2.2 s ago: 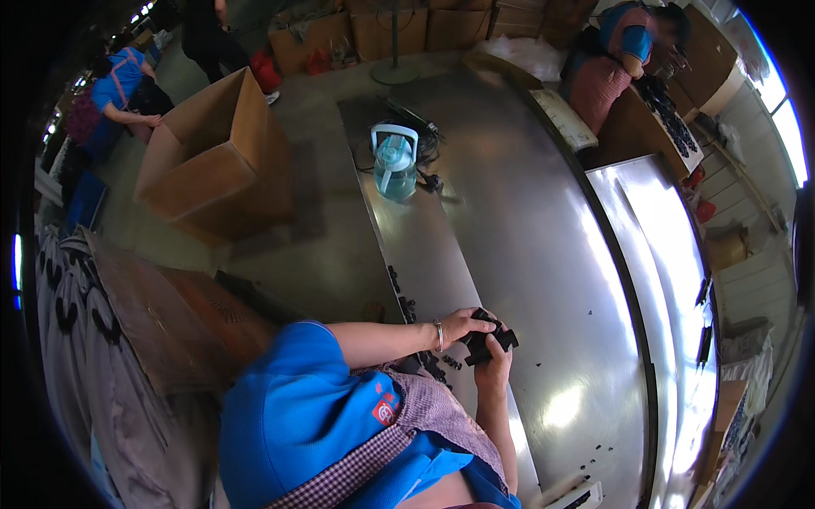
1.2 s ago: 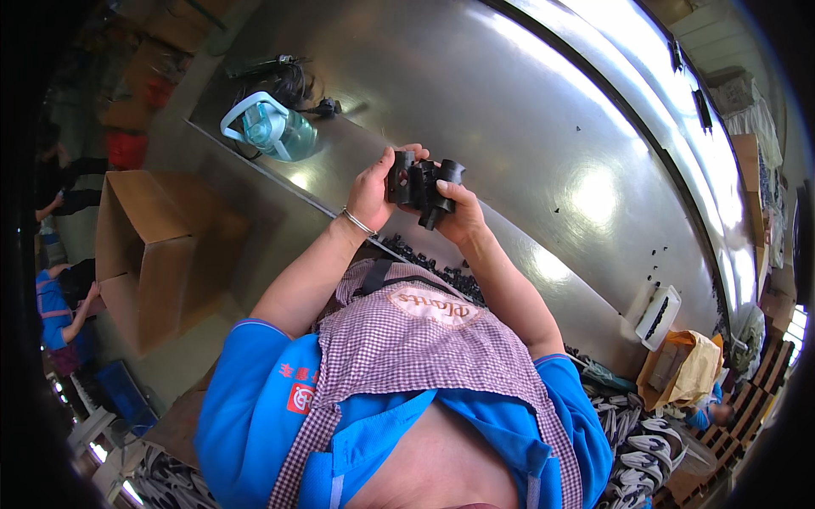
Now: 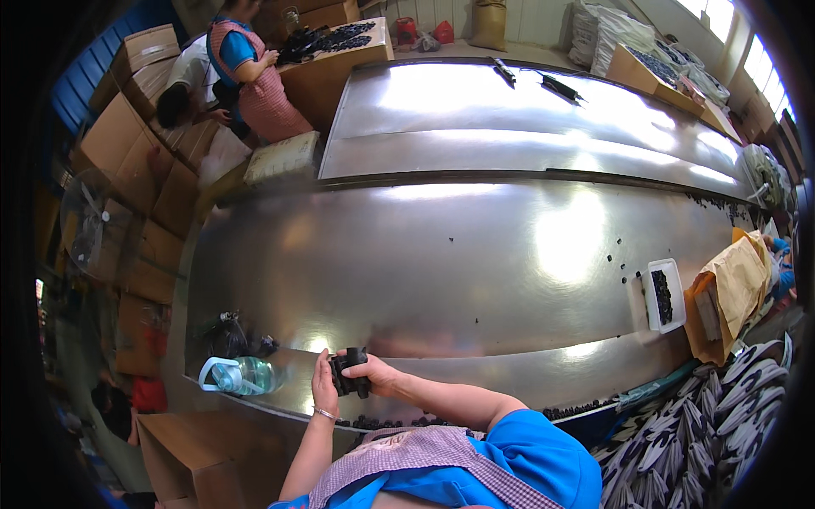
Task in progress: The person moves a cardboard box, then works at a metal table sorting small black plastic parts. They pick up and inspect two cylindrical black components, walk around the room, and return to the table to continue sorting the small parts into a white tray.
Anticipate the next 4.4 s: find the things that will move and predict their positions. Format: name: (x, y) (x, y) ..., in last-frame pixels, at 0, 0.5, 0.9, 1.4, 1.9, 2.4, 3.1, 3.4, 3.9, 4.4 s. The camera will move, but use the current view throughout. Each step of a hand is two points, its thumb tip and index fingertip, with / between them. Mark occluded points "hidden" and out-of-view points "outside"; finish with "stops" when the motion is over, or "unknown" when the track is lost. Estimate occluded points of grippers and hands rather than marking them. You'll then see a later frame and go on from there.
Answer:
bunch of black cylindrical parts: (350, 372) (363, 369) (369, 365) (376, 376) (374, 374) (359, 408) (266, 442) (251, 450) (204, 419) (194, 414)
left hand: (323, 361)/(328, 349) (337, 354)/(346, 352) (345, 353)/(348, 341) (351, 365)/(353, 352) (390, 400)/(352, 362) (370, 423)/(341, 385) (286, 458)/(251, 430) (271, 461)/(236, 438) (221, 432)/(190, 406) (209, 429)/(178, 397)
right hand: (344, 372)/(336, 355) (357, 369)/(349, 359) (362, 368)/(354, 344) (364, 379)/(358, 358) (374, 368)/(361, 357) (353, 392)/(340, 385) (263, 437)/(261, 433) (249, 447)/(247, 444) (199, 420)/(198, 414) (187, 417)/(186, 409)

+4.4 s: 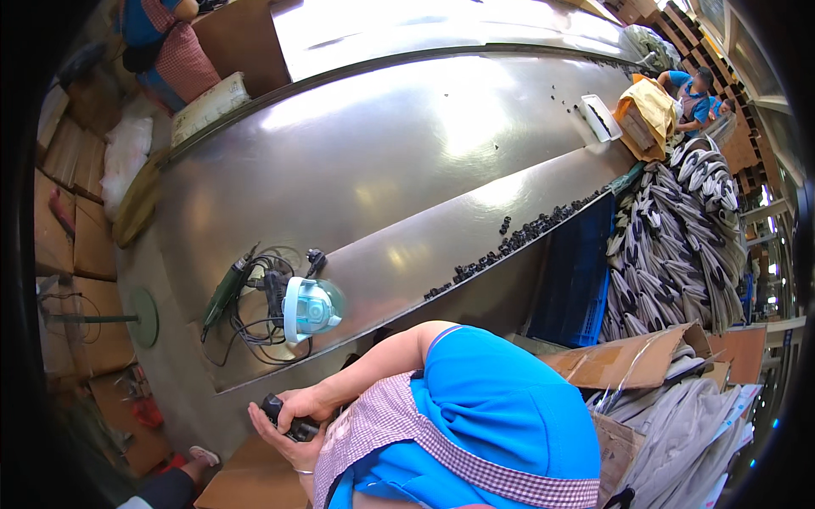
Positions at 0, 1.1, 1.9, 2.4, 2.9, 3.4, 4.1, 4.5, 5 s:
bunch of black cylindrical parts: (290, 419) (222, 427) (166, 392) (128, 384) (97, 284) (95, 243) (87, 174) (96, 120) (115, 87)
left hand: (321, 421)/(259, 410) (240, 450)/(202, 434) (174, 417)/(154, 395) (125, 404)/(130, 395) (95, 313)/(97, 303) (97, 254)/(90, 225) (83, 180)/(85, 156) (95, 125)/(96, 108) (113, 88)/(119, 71)
right hand: (284, 432)/(272, 424) (222, 420)/(213, 405) (165, 393)/(167, 370) (120, 381)/(127, 366) (91, 278)/(98, 267) (93, 241)/(98, 243) (87, 180)/(91, 180) (94, 126)/(95, 127) (116, 89)/(118, 90)

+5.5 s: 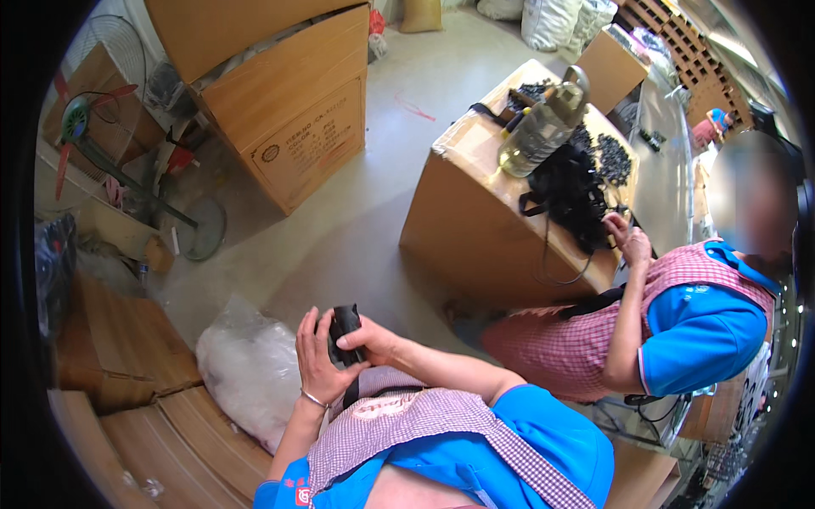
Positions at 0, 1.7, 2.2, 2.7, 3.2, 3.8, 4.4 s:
bunch of black cylindrical parts: (345, 336) (395, 54) (427, 37) (430, 28) (406, 4) (401, 6) (340, 52)
left hand: (368, 361)/(334, 314) (380, 61)/(385, 49) (422, 40)/(417, 34) (425, 30)/(420, 26) (407, 8)/(395, 7) (411, 7)/(394, 10) (410, 54)/(398, 60)
right hand: (343, 342)/(328, 321) (399, 56)/(397, 55) (432, 36)/(424, 38) (433, 27)/(427, 31) outside/(399, 5) (402, 4)/(395, 10) (338, 54)/(336, 54)

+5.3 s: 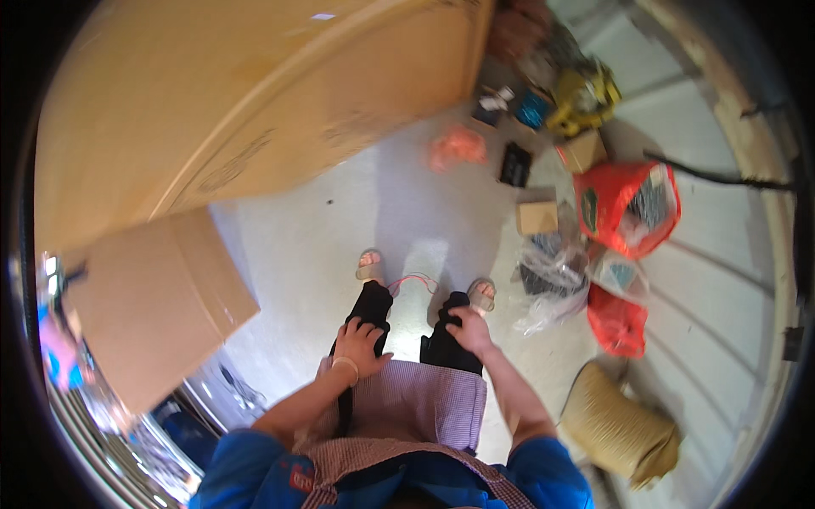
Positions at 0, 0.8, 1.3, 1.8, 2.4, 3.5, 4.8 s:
left hand: (389, 356)/(381, 330) (297, 396)/(296, 377) (205, 373)/(209, 358) (85, 260)/(85, 252) (67, 142)/(67, 136) (113, 114)/(117, 117) (81, 210)/(85, 214)
right hand: (448, 326)/(451, 312) (369, 374)/(373, 358) (237, 340)/(246, 328) (157, 246)/(164, 241) (161, 118)/(169, 118) (145, 51)/(151, 51) (109, 159)/(113, 155)

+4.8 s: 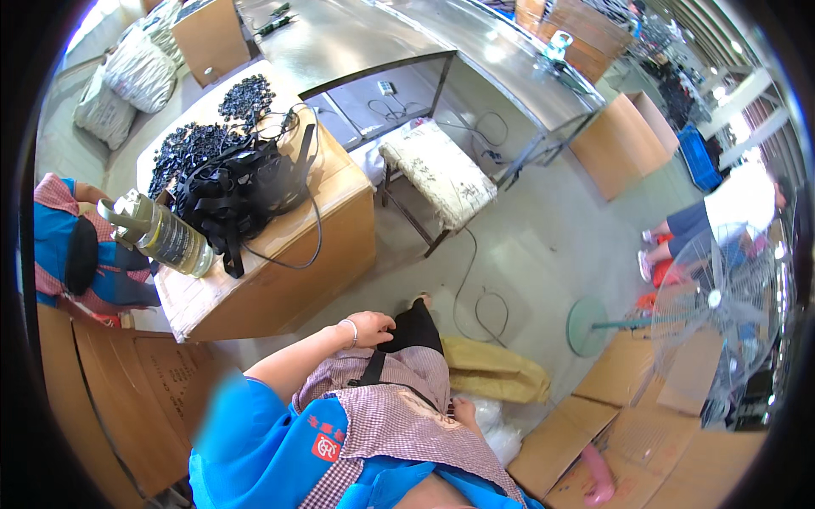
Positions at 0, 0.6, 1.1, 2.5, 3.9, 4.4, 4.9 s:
left hand: (390, 339)/(392, 328) (538, 242)/(537, 236) (581, 197)/(578, 197) (612, 111)/(608, 108) (517, 22)/(514, 21) (491, 26)/(489, 26) (463, 19)/(458, 18)
right hand: (452, 397)/(447, 400) (535, 320)/(531, 324) (582, 234)/(577, 237) (610, 125)/(608, 127) (532, 44)/(530, 46) (473, 2)/(471, 3) outside

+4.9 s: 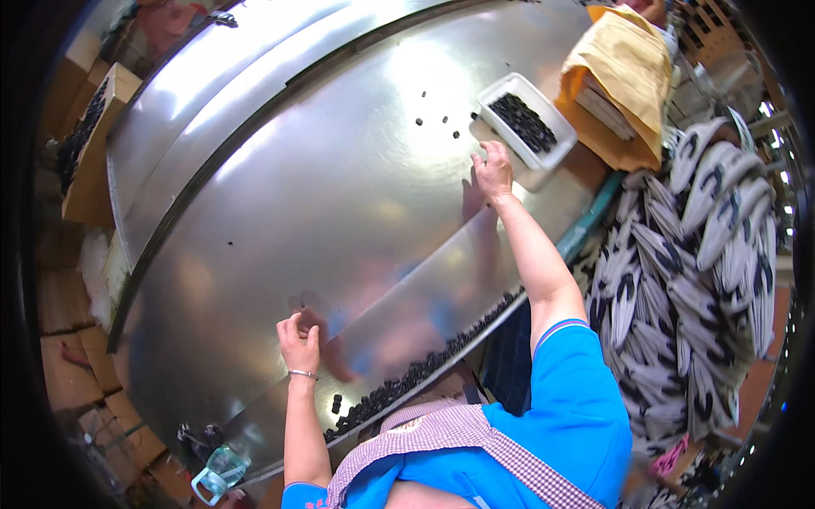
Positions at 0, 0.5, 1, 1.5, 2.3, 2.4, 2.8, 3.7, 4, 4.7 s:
handful of small black plastic buckles: (442, 120) (440, 109) (456, 154) (473, 210) stops
left hand: (313, 329)/(301, 316) (286, 296)/(283, 294) (262, 248)/(251, 239) (351, 314)/(347, 297) (421, 221)/(423, 213) (423, 218)/(425, 210) (456, 215)/(457, 205) (433, 280)/(438, 275) (426, 298)/(431, 287) (475, 275)/(476, 269)
right hand: (473, 156)/(483, 146) (433, 102)/(452, 86) (448, 176)/(447, 174) (477, 111)/(477, 104) (488, 124)/(491, 119) (483, 120)/(486, 113) (476, 136)/(476, 137) (446, 284)/(449, 285) (433, 293)/(438, 291) (535, 252)/(542, 250)

